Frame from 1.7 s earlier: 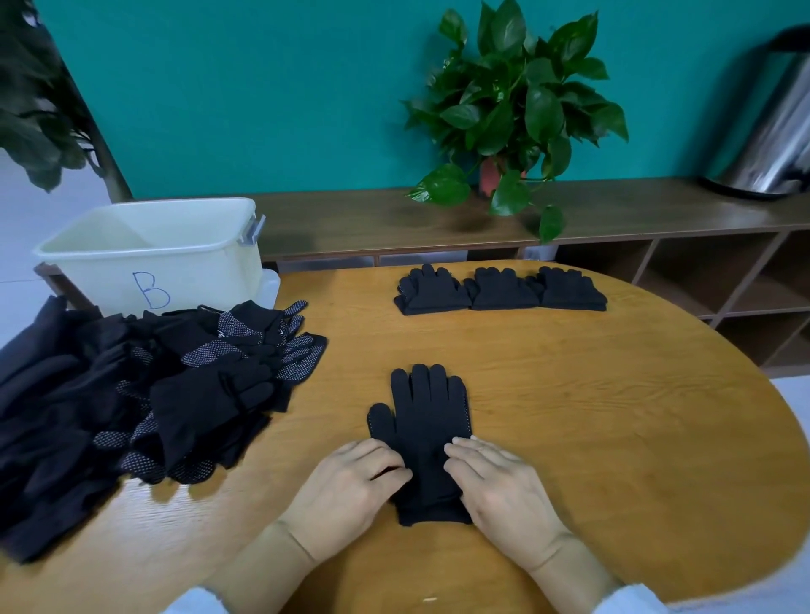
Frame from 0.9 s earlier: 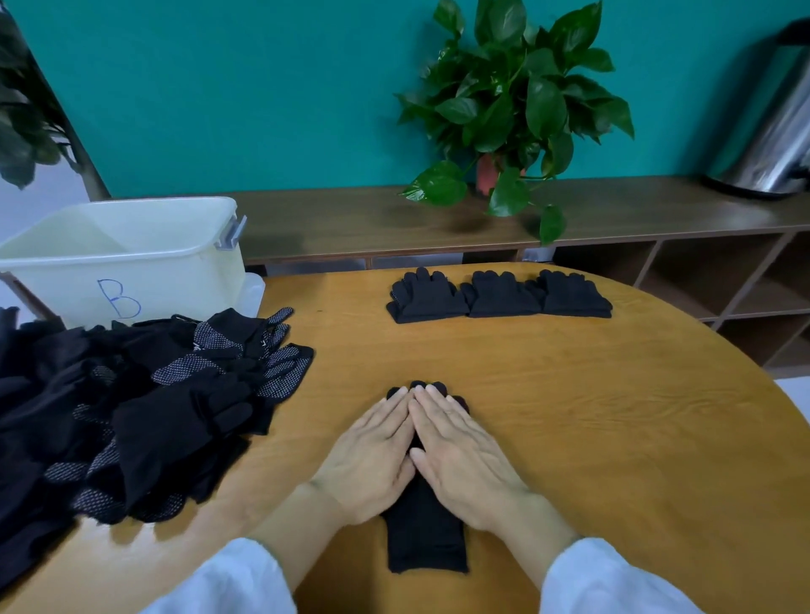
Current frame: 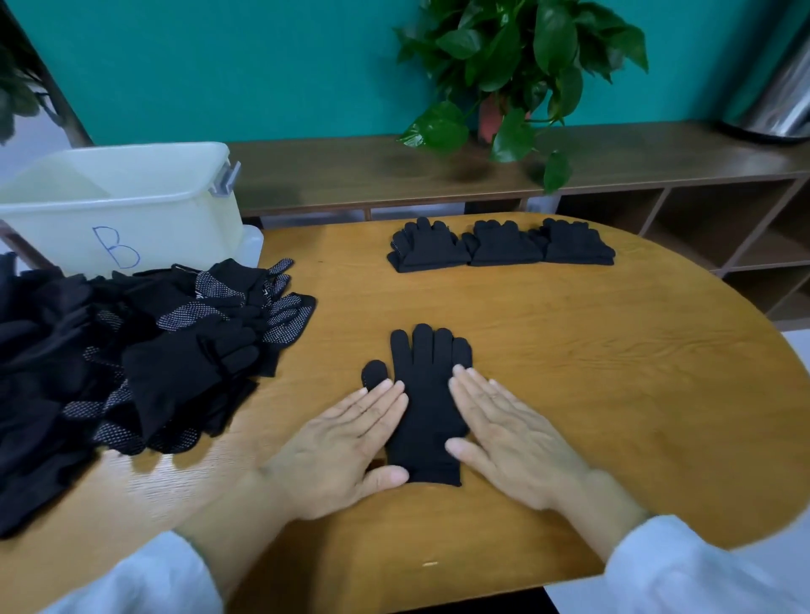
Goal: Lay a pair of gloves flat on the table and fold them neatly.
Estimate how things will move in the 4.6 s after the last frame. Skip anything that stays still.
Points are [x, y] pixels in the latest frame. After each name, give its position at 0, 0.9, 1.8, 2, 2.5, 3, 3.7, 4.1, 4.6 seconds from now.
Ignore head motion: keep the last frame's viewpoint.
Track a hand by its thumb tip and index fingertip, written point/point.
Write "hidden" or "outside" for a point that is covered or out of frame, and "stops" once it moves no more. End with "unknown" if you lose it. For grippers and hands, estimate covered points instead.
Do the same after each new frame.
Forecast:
pair of black knit gloves: [425, 403] [424, 394] [420, 371] [419, 368] [475, 334] [502, 306] stops
black glove with dotted palm: [181, 368] [181, 368] [181, 368] [181, 368] [181, 368] [181, 368] [181, 368] [181, 368] [203, 368]
left hand: [402, 463]/[397, 394] [407, 463]/[414, 415] [376, 375]/[374, 361] [407, 389]/[410, 347] [463, 358]/[465, 318] [500, 325]/[493, 294] [253, 397]/[265, 368] [136, 379]/[157, 365] [183, 364]/[183, 350]
right hand: [451, 439]/[452, 372] [458, 450]/[436, 411] [465, 377]/[462, 376] [434, 385]/[431, 352] [485, 351]/[477, 316] [509, 317]/[501, 290] [345, 388]/[336, 353] [207, 402]/[216, 387] [207, 406]/[204, 382]

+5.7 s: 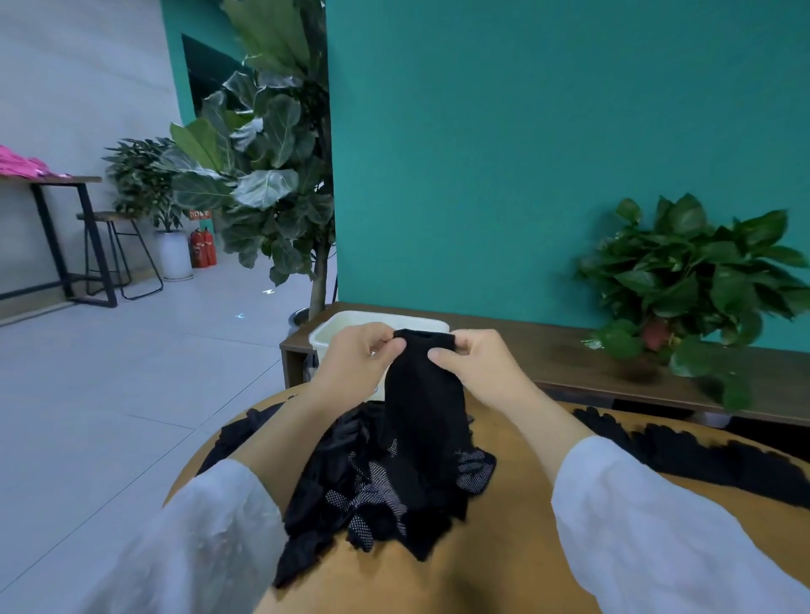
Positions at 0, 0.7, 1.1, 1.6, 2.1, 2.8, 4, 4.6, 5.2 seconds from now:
black glove with dotted palm: [424, 399] [582, 471] [613, 521] outside outside stops
black glove with dotted palm: hidden hidden [416, 481] [416, 481] [416, 481] [416, 481] [416, 463] [522, 468] [603, 464]
left hand: [401, 340]/[391, 360] [565, 433]/[563, 435] [583, 516]/[588, 513] outside outside/[577, 562] [502, 576]/[486, 513] [407, 448]/[404, 443] [512, 431]/[482, 439] [573, 437]/[566, 443]
right hand: [429, 352]/[431, 355] [603, 427]/[597, 426] [630, 520]/[613, 506] outside outside/[614, 573] [574, 586]/[556, 526] [417, 462]/[432, 470] [537, 419]/[553, 444] [603, 439]/[649, 465]

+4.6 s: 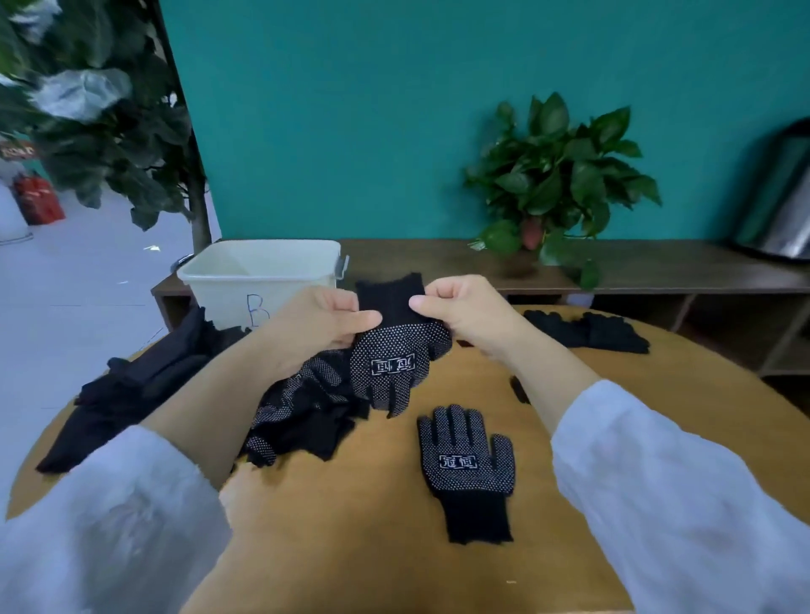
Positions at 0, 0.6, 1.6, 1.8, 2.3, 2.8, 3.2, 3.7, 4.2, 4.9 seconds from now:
black glove with dotted palm: [394, 348] [468, 340] [466, 399] [462, 417] [468, 457] [471, 463] [473, 468] [481, 470] stops
left hand: [386, 319]/[360, 333] [451, 322]/[445, 329] [449, 395]/[440, 394] [453, 439]/[453, 435] [436, 512]/[458, 495] [452, 495]/[460, 502] [441, 511]/[459, 512] [468, 458]/[457, 422] [464, 449]/[437, 404] [479, 543]/[472, 497]
right hand: [408, 304]/[424, 323] [475, 318]/[509, 330] [477, 396]/[497, 394] [487, 444]/[490, 440] [511, 514]/[492, 497] [507, 501]/[493, 509] [504, 516]/[495, 525] [465, 451]/[468, 410] [495, 441]/[489, 400] [531, 492]/[517, 464]

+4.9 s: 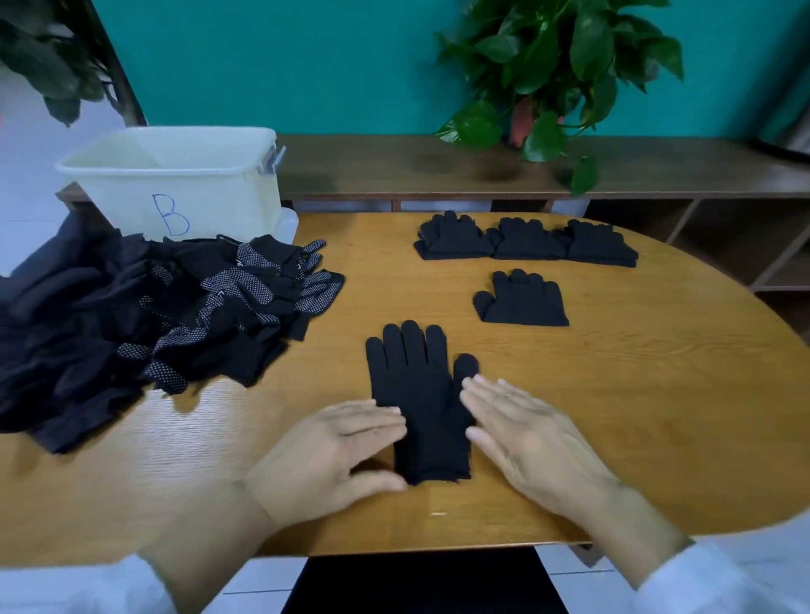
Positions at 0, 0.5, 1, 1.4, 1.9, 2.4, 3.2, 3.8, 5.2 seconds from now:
black glove with dotted palm: [421, 401] [419, 395] [419, 371] [413, 370] [415, 369] [414, 366] [406, 365] [487, 275] [493, 328]
left hand: [405, 475]/[408, 424] [414, 450]/[419, 439] [408, 395]/[394, 398] [389, 379]/[383, 384] [410, 401]/[396, 359] [402, 405]/[405, 392] [371, 409]/[402, 358] [472, 260]/[500, 218] [496, 311]/[507, 285]
right hand: [469, 422]/[463, 389] [443, 463]/[432, 414] [436, 389]/[454, 387] [449, 375]/[457, 368] [418, 412]/[422, 353] [434, 406]/[428, 371] [448, 386]/[417, 355] [544, 269]/[518, 234] [549, 306]/[526, 288]

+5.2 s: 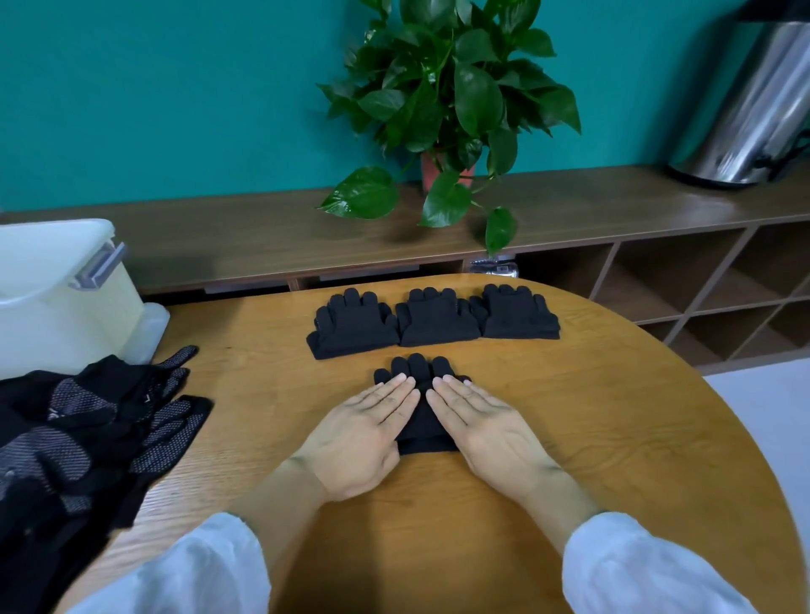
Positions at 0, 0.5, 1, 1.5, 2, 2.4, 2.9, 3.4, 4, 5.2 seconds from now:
pair of black knit gloves: [427, 447] [443, 413] [557, 387] [572, 378] [572, 388] stops
black glove with dotted palm: [423, 408] [440, 400] [553, 377] [571, 368] [575, 378] stops
black glove with dotted palm: hidden hidden hidden hidden hidden hidden hidden [15, 412] outside outside
left hand: [395, 436]/[411, 392] [424, 451]/[425, 427] [547, 408]/[552, 373] [556, 398]/[563, 357] [385, 464]/[384, 404] [94, 599]/[116, 546] outside [6, 474]/outside outside outside
right hand: [460, 417]/[433, 392] [455, 457]/[447, 422] [572, 423]/[565, 394] [589, 416]/[583, 383] [467, 446]/[460, 409] [271, 509]/[245, 470] [67, 487]/[49, 469] [12, 476]/[27, 429] outside outside

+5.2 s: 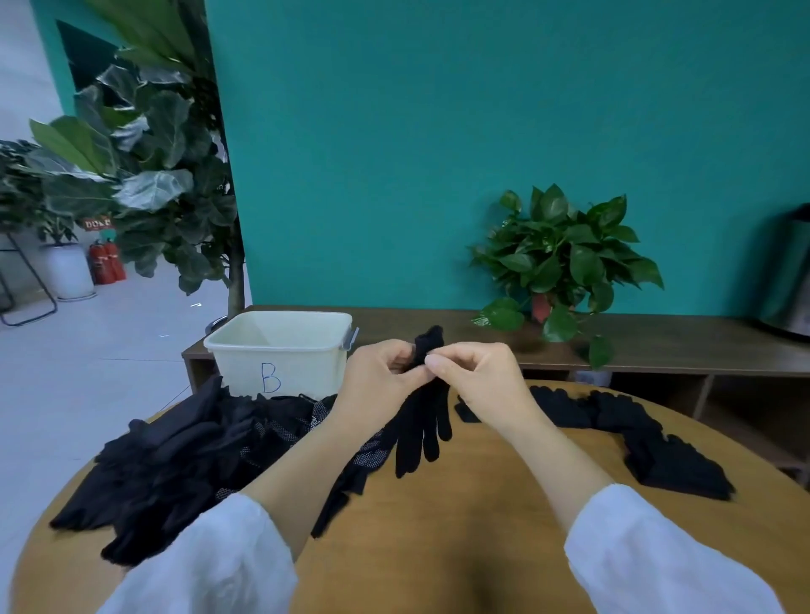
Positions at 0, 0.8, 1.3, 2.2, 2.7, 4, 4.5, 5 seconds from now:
black glove with dotted palm: [421, 405] [463, 429] [488, 418] [500, 555] [495, 539] stops
left hand: [436, 365]/[433, 364] [449, 390]/[447, 402] [473, 414]/[469, 413] [494, 524]/[489, 484] [493, 532]/[474, 486] [266, 485]/[274, 472] [265, 485]/[266, 455] [270, 472]/[261, 433]
right hand: [431, 360]/[423, 361] [478, 390]/[494, 401] [504, 414]/[509, 416] [506, 518]/[507, 478] [512, 532]/[506, 486] [325, 472]/[322, 463] [271, 440]/[272, 426] [285, 424]/[281, 424]

